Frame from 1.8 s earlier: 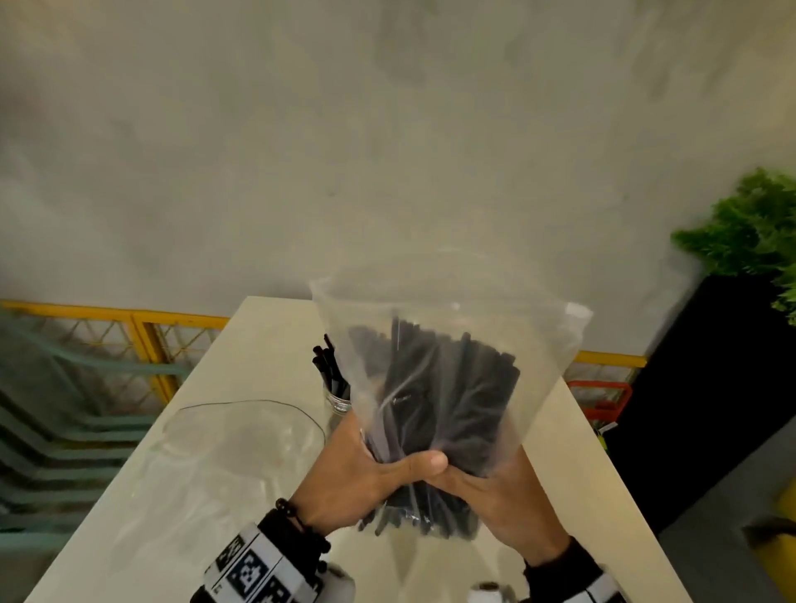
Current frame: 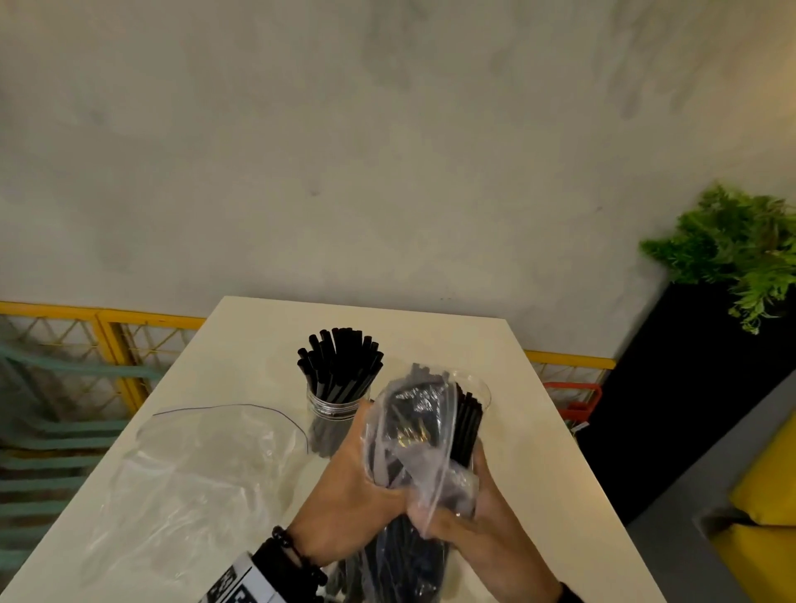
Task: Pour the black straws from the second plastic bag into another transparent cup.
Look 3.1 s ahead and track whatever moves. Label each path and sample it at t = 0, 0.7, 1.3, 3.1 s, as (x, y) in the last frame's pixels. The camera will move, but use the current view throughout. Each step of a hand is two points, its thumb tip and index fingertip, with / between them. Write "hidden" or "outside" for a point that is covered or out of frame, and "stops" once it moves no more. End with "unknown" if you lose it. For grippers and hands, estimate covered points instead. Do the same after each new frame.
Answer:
clear plastic bag: (410, 485) (420, 490) (433, 501) (447, 534)
bundle of thin black straws: (417, 485) (423, 503) (434, 508) hidden
left hand: (430, 494)/(413, 392) (397, 440)/(408, 372) (420, 402)/(423, 375) (379, 423)/(385, 426)
right hand: (415, 531)/(428, 418) (417, 506)/(408, 443) (436, 493)/(424, 452) unknown

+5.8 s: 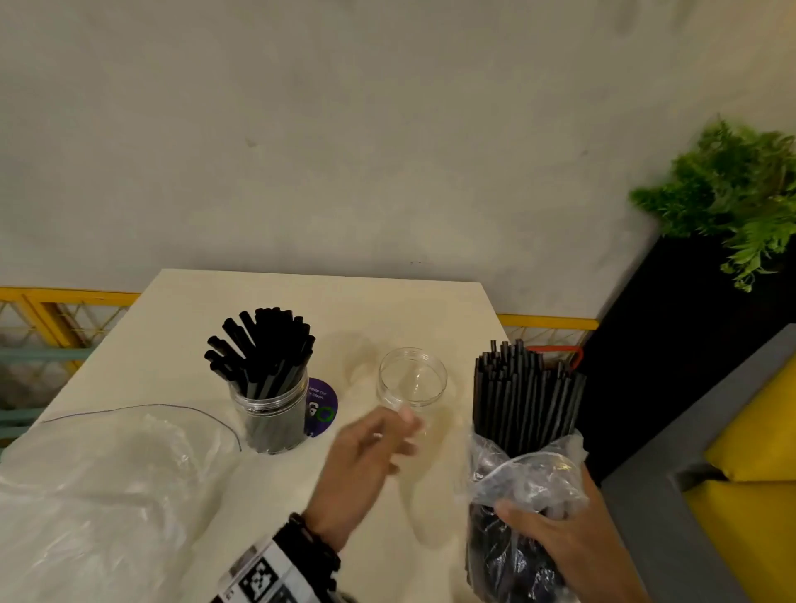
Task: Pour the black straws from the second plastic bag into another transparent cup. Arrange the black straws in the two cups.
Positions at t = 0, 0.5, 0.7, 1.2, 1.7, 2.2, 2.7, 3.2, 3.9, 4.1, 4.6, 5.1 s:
clear plastic bag: hidden hidden (513, 538) outside outside outside (490, 597) (412, 467) (343, 450) (370, 387) (535, 350) outside
bundle of thin black straws: hidden hidden (495, 502) (471, 564) (461, 586) outside (448, 584) (386, 483) (356, 451) (348, 448) (371, 431) (377, 403)
transparent cup: (410, 392) (424, 396) (434, 416) (389, 459) (331, 479) (322, 497) (314, 505) (336, 508) (317, 507) (330, 512) (351, 489) (363, 457)
left hand: (414, 415)/(420, 424) (434, 439)/(404, 358) (416, 465)/(430, 372) (360, 517)/(415, 427) (320, 571)/(391, 432) (297, 555)/(400, 464) (301, 574)/(379, 462) (377, 569)/(350, 440) (374, 555)/(320, 424) (379, 549)/(326, 423) (385, 510)/(340, 402) (390, 472)/(353, 383)

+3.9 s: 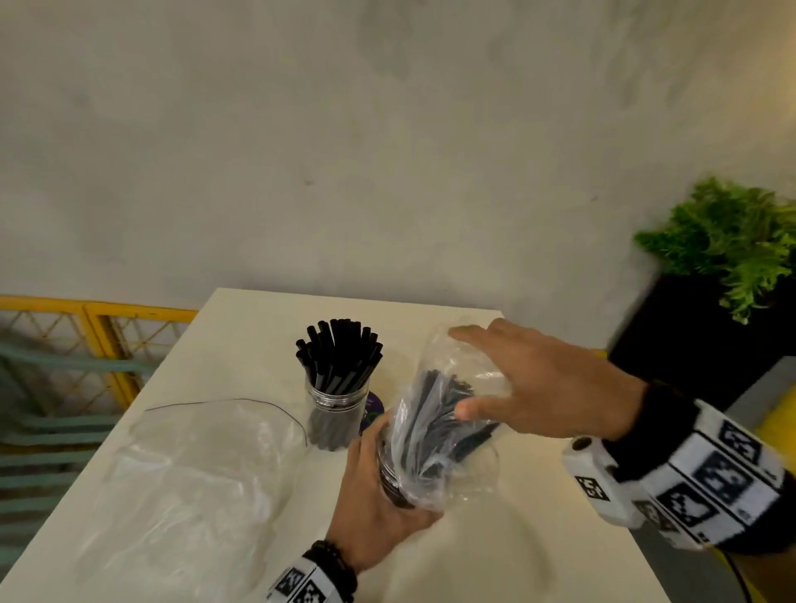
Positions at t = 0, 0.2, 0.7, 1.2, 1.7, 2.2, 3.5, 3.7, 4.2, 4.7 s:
clear plastic bag: (445, 416) (466, 369) (591, 343) (534, 569) (432, 553) stops
bundle of thin black straws: (429, 435) (425, 431) (436, 422) (434, 403) (426, 396) (419, 396) (432, 397) stops
transparent cup: (400, 479) (415, 481) (422, 469) (423, 449) (417, 443) (418, 438) (426, 441) stops
left hand: (449, 520)/(397, 413) (457, 511)/(403, 412) (450, 490)/(410, 397) (448, 462)/(411, 386) (438, 455)/(405, 384) (437, 450)/(405, 380) (443, 454)/(416, 380) stops
right hand: (448, 409)/(442, 334) (479, 330)/(472, 292) (612, 310)/(635, 314) (556, 571)/(556, 550) (468, 478)/(479, 441) (396, 361)/(404, 348) (408, 433)/(412, 353) (406, 378)/(412, 346) (417, 362)/(438, 362) (410, 375)/(426, 353)

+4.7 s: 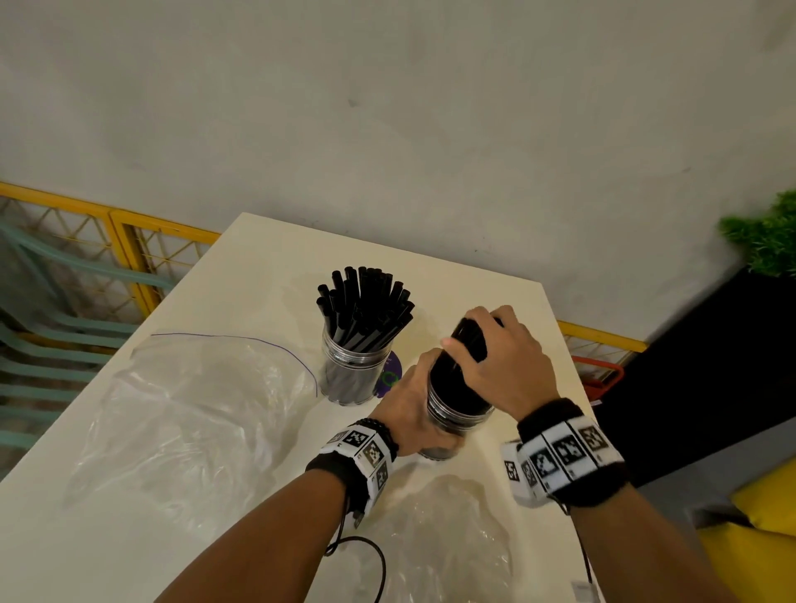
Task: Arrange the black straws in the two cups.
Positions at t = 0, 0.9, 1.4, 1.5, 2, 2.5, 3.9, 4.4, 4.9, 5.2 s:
bundle of thin black straws: (460, 379) (470, 386) (467, 381) (471, 382) (469, 385) (472, 382) (466, 381) (466, 387) (467, 385) (461, 361)
transparent cup: (448, 423) (449, 424) (450, 424) (451, 425) (451, 423) (451, 426) (451, 427) (451, 426) (452, 423) (449, 398)
left hand: (463, 437)/(447, 354) (466, 445)/(450, 353) (466, 447)/(452, 354) (466, 447)/(452, 354) (465, 444)/(450, 355) (468, 448)/(453, 356) (466, 445)/(452, 357) (465, 443)/(452, 353) (465, 441)/(451, 351) (462, 416)/(445, 332)
right hand: (441, 344)/(462, 322) (463, 336)/(478, 360) (471, 328)/(475, 312) (473, 319)/(483, 295) (465, 335)/(465, 339) (451, 332)/(456, 338) (460, 346)/(456, 318) (460, 350)/(466, 337) (463, 340)/(471, 339) (459, 318)/(467, 320)

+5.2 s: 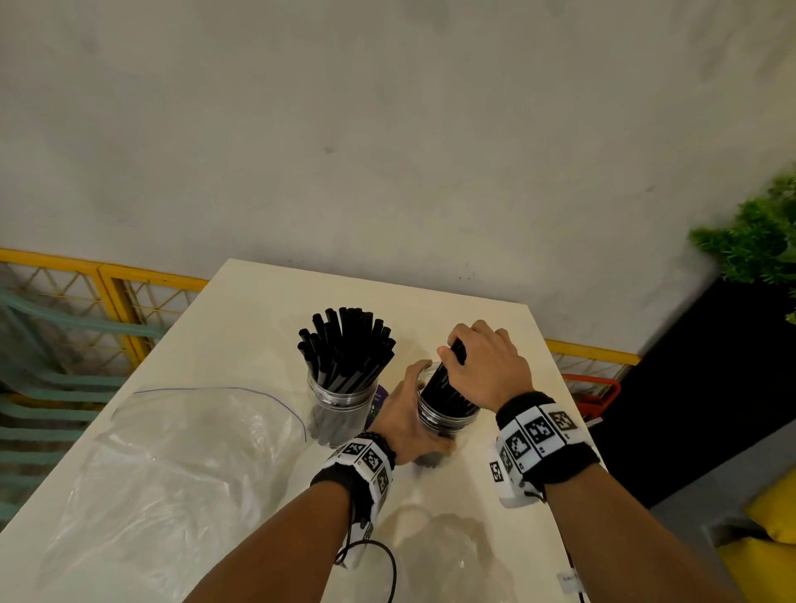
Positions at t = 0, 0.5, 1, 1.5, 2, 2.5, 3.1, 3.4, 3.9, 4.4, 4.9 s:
bundle of thin black straws: (448, 388) (453, 379) (451, 363) stops
transparent cup: (439, 426) (437, 416) (415, 427) stops
left hand: (453, 445)/(431, 360) (456, 450)/(408, 355) (340, 421)/(289, 364) (365, 417)/(333, 345) (363, 417)/(332, 346) (362, 416)/(333, 350) (363, 418)/(332, 347) (363, 418)/(331, 346) (364, 418)/(332, 346) (362, 421)/(332, 347) (357, 421)/(336, 341)
right hand: (442, 346)/(451, 347) (441, 322)/(450, 318) (287, 388)/(319, 301) (331, 317)/(356, 313) (332, 323)/(338, 321) (335, 283)/(355, 285) (342, 330)/(351, 326) (315, 306)/(331, 299) (332, 327)/(336, 329) (352, 287)/(365, 301) (330, 332)/(339, 326)

